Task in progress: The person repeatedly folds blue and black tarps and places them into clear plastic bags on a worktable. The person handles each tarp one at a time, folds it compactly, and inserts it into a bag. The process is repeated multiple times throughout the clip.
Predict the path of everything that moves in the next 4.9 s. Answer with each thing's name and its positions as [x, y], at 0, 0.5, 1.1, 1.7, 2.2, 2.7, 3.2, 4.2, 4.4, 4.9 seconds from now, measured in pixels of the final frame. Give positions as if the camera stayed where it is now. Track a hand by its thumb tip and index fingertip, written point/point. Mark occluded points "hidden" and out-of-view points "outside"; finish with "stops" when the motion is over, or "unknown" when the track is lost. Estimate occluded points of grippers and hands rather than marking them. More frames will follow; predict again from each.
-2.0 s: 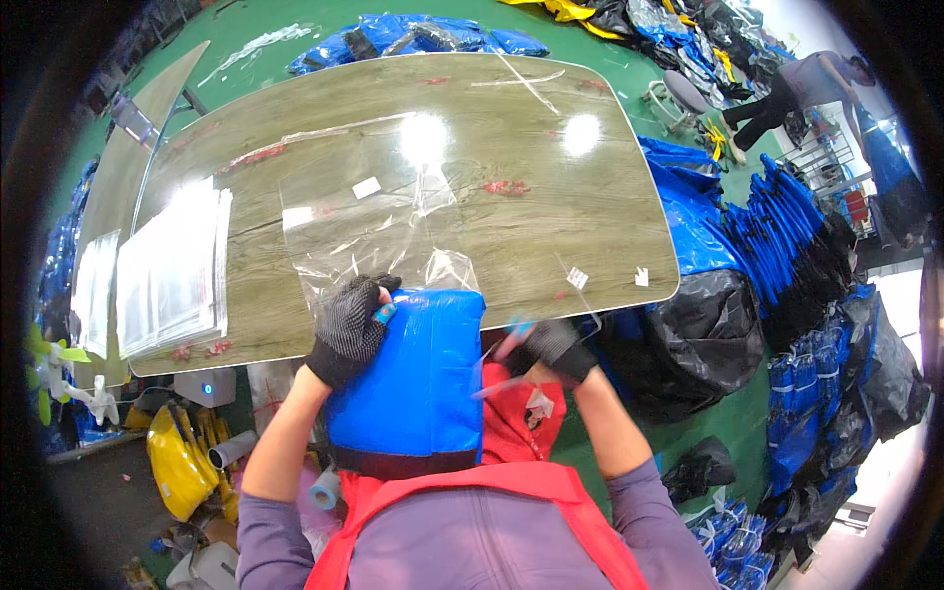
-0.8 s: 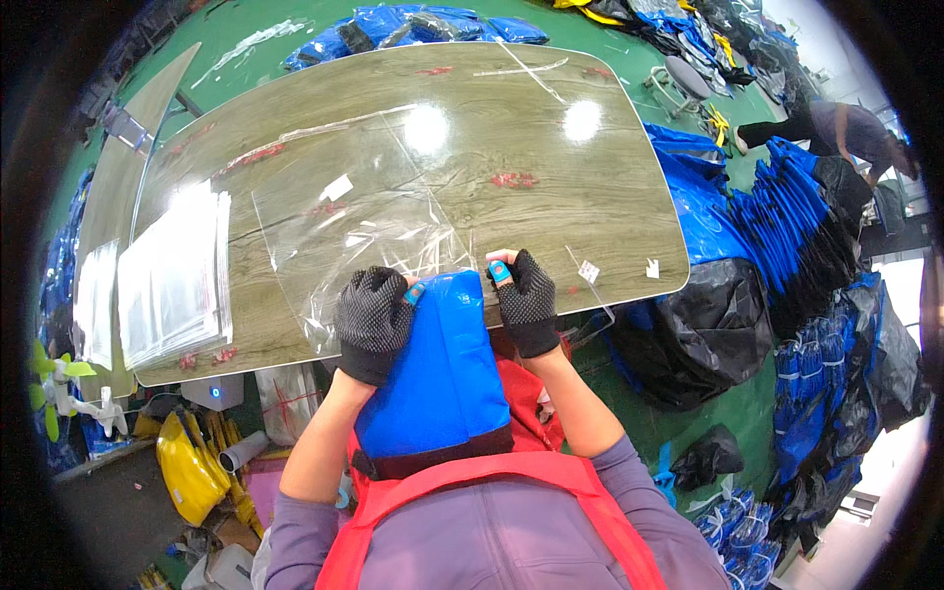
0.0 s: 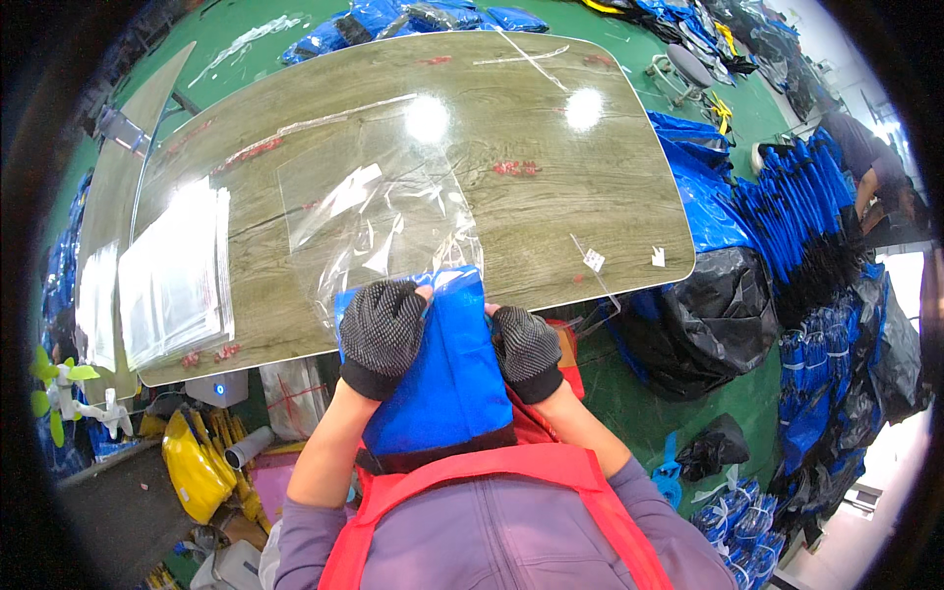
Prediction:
folded blue and black tarp: [435, 369] [434, 364] [447, 371] [466, 351] [420, 400] [405, 414] [402, 454] [409, 409] [462, 411] [414, 406]
clear plastic bag: [386, 236] [416, 230] [435, 249] [441, 271] [373, 344] [387, 384] [394, 428] [401, 394] [468, 433] [415, 421]
left hand: [417, 314]/[425, 293] [428, 351]/[439, 330] [402, 403]/[393, 378] [438, 437]/[429, 406] [384, 493]/[387, 419] [364, 515]/[322, 419] [334, 478]/[335, 450] [357, 447]/[363, 412] [392, 428]/[403, 411] [344, 346]/[315, 286]
right hand: [490, 331]/[486, 310] [524, 291]/[532, 267] [500, 345]/[484, 356] [531, 415]/[527, 365] [506, 379]/[484, 329] [513, 395]/[516, 331] [471, 455]/[461, 416] [482, 448]/[460, 393] [498, 304]/[480, 272] [478, 365]/[465, 319]

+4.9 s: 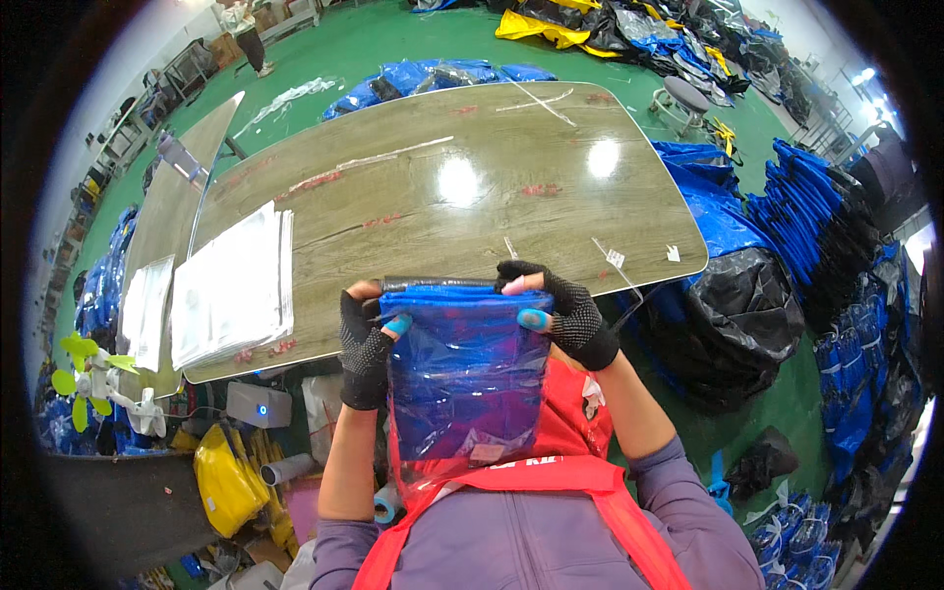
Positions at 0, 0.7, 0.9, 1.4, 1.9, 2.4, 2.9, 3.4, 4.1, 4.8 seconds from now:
folded blue and black tarp: [465, 372] [460, 380] [464, 393] [466, 381] [489, 343] [469, 324] [465, 334] [457, 160] [502, 356] [482, 257]
clear plastic bag: [465, 386] [460, 383] [464, 393] [466, 370] [489, 343] [474, 358] [467, 341] [453, 153] [494, 340] [477, 216]
left hand: [403, 318]/[378, 273] [371, 304]/[378, 290] [379, 309]/[385, 302] [369, 264]/[373, 272] [427, 270]/[431, 235] [430, 323]/[388, 275] [350, 311]/[373, 287] [299, 180]/[318, 157] [490, 286]/[479, 277] [324, 218]/[337, 191]
right hand: [521, 323]/[509, 289] [526, 280]/[521, 281] [531, 300]/[521, 295] [540, 249]/[538, 248] [482, 234]/[455, 228] [512, 325]/[529, 280] [538, 259]/[510, 269] [585, 111]/[556, 103] [491, 244]/[488, 243] [593, 149]/[601, 120]

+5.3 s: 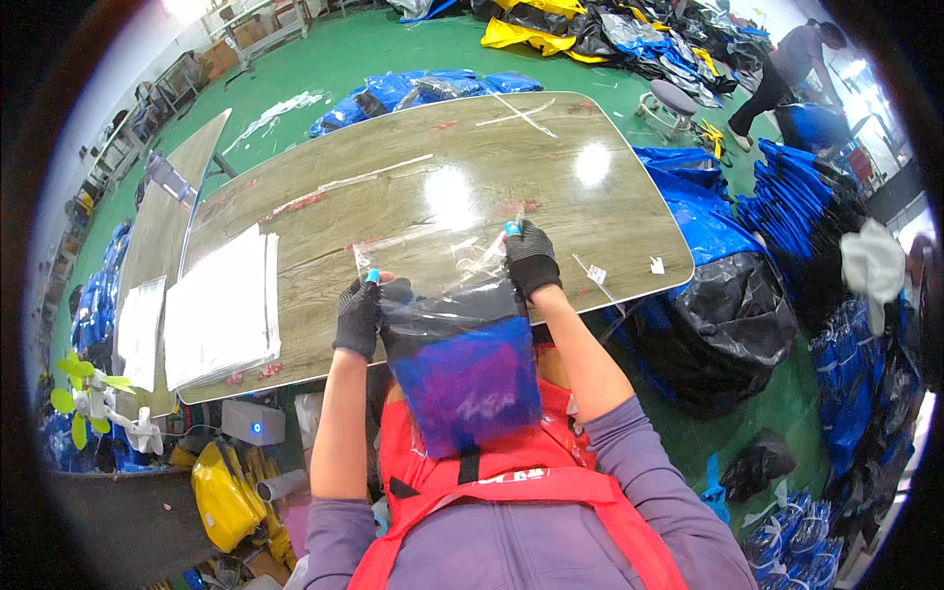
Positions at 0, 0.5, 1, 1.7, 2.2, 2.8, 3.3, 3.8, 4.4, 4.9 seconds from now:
folded blue and black tarp: [463, 366] [464, 366] [460, 358] [468, 371] [493, 376] [410, 69] hidden hidden hidden hidden
clear plastic bag: [457, 342] [456, 344] [454, 345] [467, 365] [494, 369] [410, 69] hidden hidden hidden hidden
blue and black tarp with straps: [718, 268] [718, 268] [718, 268] [718, 268] [718, 268] [719, 262] [662, 189] [513, 289] [455, 294] [472, 274]
left hand: [372, 264]/[390, 269] [359, 248]/[383, 250] [349, 259]/[370, 255] [352, 375]/[369, 365] [447, 373]/[435, 335] [404, 159]/[398, 148] [505, 276]/[506, 258] [258, 364]/[260, 359] [246, 421]/[252, 424] [343, 188]/[341, 193]
right hand: [503, 221]/[511, 227] [430, 244]/[418, 229] [561, 97]/[564, 100] [575, 334]/[536, 315] [531, 235]/[531, 197] [665, 318]/[676, 306] [660, 342]/[660, 345] [672, 261]/[684, 274] [688, 239]/[685, 239] [683, 212]/[688, 210]

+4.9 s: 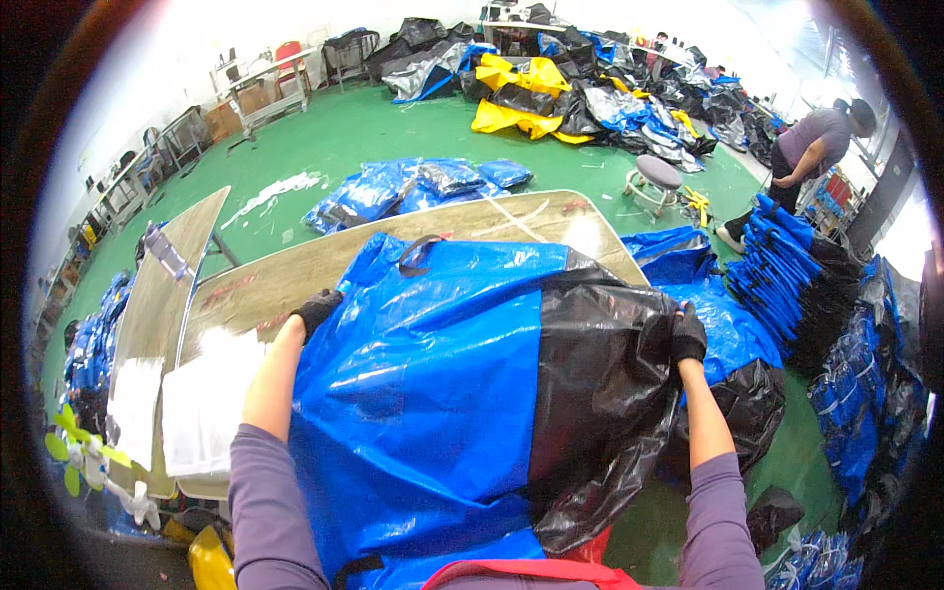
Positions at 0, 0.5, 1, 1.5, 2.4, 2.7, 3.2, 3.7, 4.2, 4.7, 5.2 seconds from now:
blue and black tarp with straps: [472, 391] [456, 358] [416, 358] [407, 347] [484, 413] [479, 416] [488, 417] [467, 427] [457, 404] [468, 360] [467, 392]
left hand: [341, 296]/[338, 298] [268, 278]/[296, 263] [180, 248]/[196, 234] [192, 117]/[205, 109] [254, 394]/[260, 386] [247, 393]/[261, 389] [237, 418]/[244, 422] [256, 460]/[266, 452] [325, 484]/[314, 463] [579, 492]/[591, 452] [268, 518]/[253, 508]
right hand: [678, 309]/[683, 304] [678, 314]/[675, 309] [690, 289]/[680, 289] [690, 291]/[685, 298] [643, 365]/[671, 357] [639, 374]/[656, 381] [705, 388]/[690, 382] [599, 281]/[608, 259] [573, 250]/[587, 244] [525, 226]/[532, 195] [527, 334]/[527, 298]

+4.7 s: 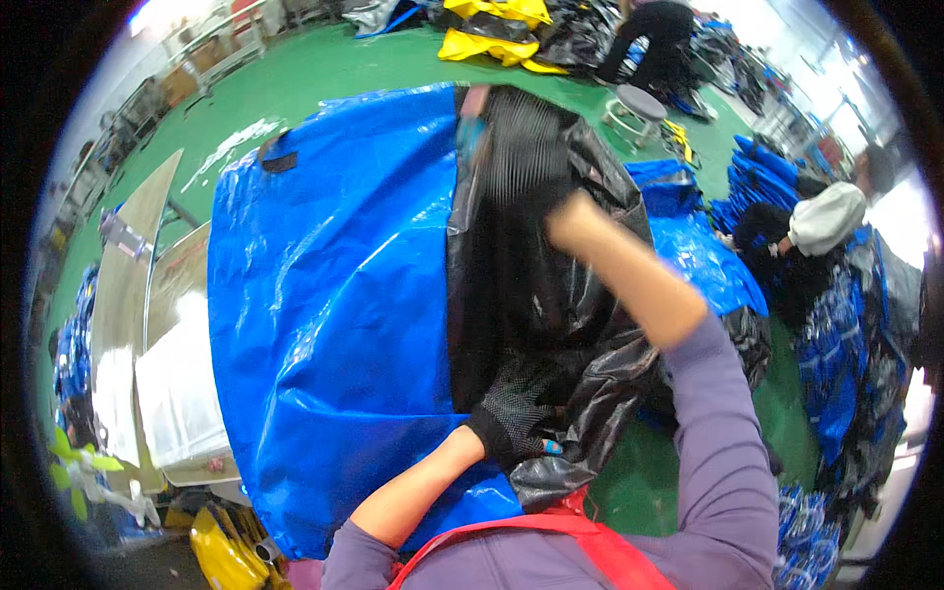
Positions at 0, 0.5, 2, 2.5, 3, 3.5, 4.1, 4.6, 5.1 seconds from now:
blue and black tarp with straps: [420, 317] [432, 334] [462, 324] [455, 293] [414, 320] [422, 307] [456, 360] [456, 362] [466, 366]
left hand: [556, 448]/[568, 404] [252, 491]/[237, 483] [346, 255]/[337, 230] [267, 226]/[275, 232] [191, 258]/[185, 248] [207, 234]/[186, 230] [289, 323]/[286, 302] [325, 352]/[308, 298] [457, 337]/[459, 286]
right hand: [489, 153]/[497, 119] [497, 271]/[496, 232] [584, 308]/[571, 280] [529, 312]/[513, 272] [563, 304]/[548, 262] [524, 231]/[512, 209] [521, 311]/[489, 308] [543, 278]/[544, 231] [602, 463]/[576, 404]

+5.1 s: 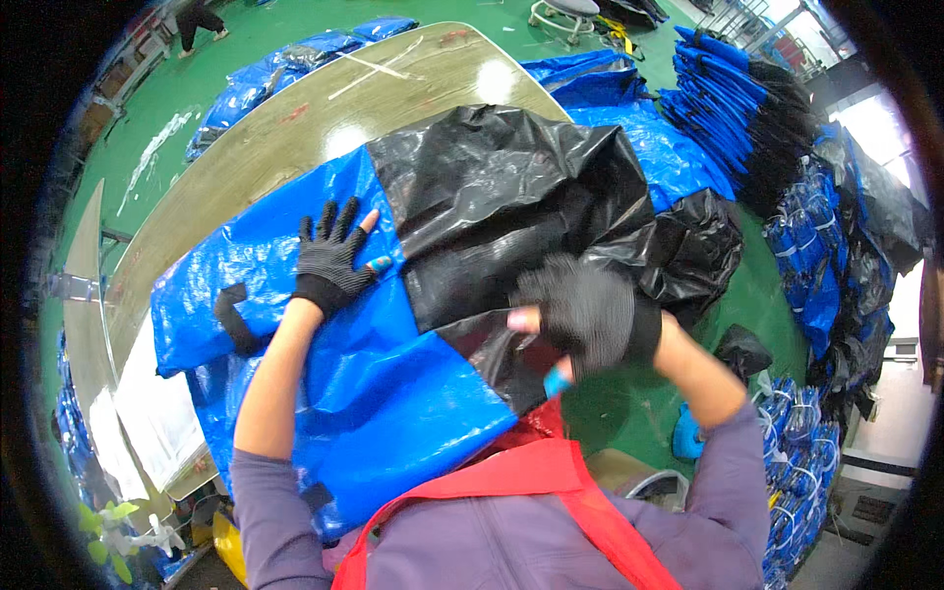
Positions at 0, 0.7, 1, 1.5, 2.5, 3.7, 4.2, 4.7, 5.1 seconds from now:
blue and black tarp with straps: [398, 295] [365, 278] [348, 306] [374, 276] [407, 256] [387, 278] [401, 271] [412, 273] [345, 302]
left hand: [382, 266]/[373, 212] [277, 425]/[275, 384] [216, 467]/[211, 458] [412, 325]/[392, 262] [447, 311]/[468, 286] [296, 306]/[256, 258] [505, 275]/[473, 206] [526, 274]/[493, 204] [503, 370]/[523, 316]
right hand: [558, 378]/[514, 315] [467, 203]/[487, 196] [481, 202]/[508, 198] [494, 194]/[500, 153] [473, 199]/[487, 185] [463, 198]/[500, 186] [518, 190]/[518, 156] [634, 214]/[636, 203] [419, 289]/[408, 222]

